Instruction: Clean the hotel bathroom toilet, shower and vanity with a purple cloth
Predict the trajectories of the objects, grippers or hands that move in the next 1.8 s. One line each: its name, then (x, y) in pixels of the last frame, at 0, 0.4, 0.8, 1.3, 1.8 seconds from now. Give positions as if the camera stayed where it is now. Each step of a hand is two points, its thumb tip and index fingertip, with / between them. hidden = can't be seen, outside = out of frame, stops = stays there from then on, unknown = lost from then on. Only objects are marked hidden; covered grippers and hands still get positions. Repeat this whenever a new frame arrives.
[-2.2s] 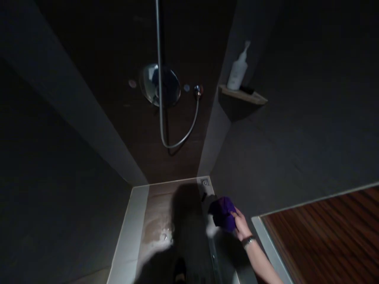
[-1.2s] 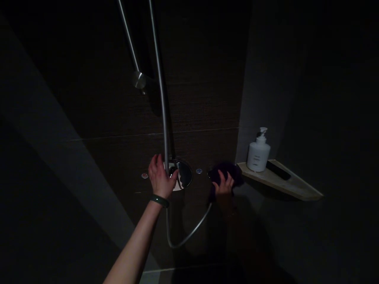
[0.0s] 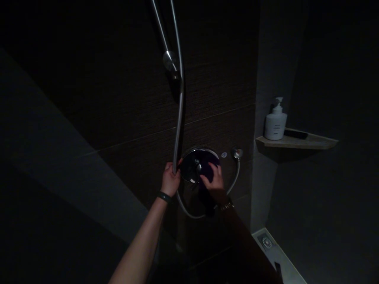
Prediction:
purple cloth: (207, 170) (190, 153) (220, 190) (199, 198) (213, 180)
silver shower hose: (175, 166) (169, 165) (163, 164) (152, 162) (160, 165)
right hand: (201, 177)/(205, 166) (181, 168)/(179, 151) (212, 193)/(216, 182) (201, 207)/(197, 196) (204, 182)/(209, 175)

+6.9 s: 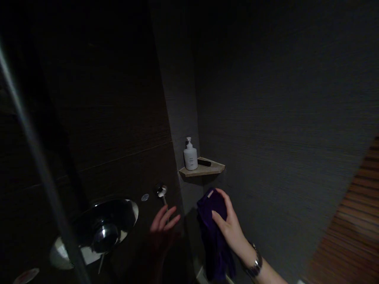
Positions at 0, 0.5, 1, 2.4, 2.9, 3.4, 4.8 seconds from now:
purple cloth: (214, 225) (205, 212) (199, 203) (213, 155) (211, 174) (240, 181) hidden
small black tube: (204, 163) (205, 161) (181, 196) (185, 147) (165, 145) (188, 147) hidden
right hand: (209, 212)/(212, 188) (210, 163)/(204, 161) (196, 163)/(198, 148) (207, 162)/(207, 150) (187, 173)/(185, 170) (237, 165)/(232, 163) outside

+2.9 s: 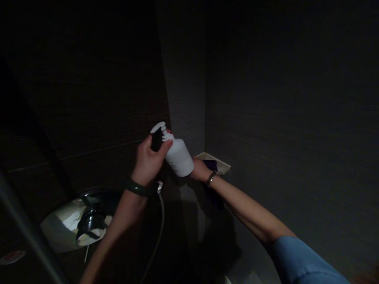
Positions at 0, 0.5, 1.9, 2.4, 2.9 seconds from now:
purple cloth: (212, 174) (245, 188) hidden hidden (221, 273)
white pump bottle: (179, 156) (196, 155) hidden hidden (197, 159)
small black tube: (156, 140) (190, 142) hidden hidden (221, 203)
small black tube: hidden hidden (218, 283) (207, 273) (240, 198)
left hand: (173, 140)/(169, 132) (196, 143)/(194, 136) unknown
right hand: (187, 169)/(185, 166) (244, 169)/(238, 165) outside outside/(206, 280) (239, 212)/(233, 189)

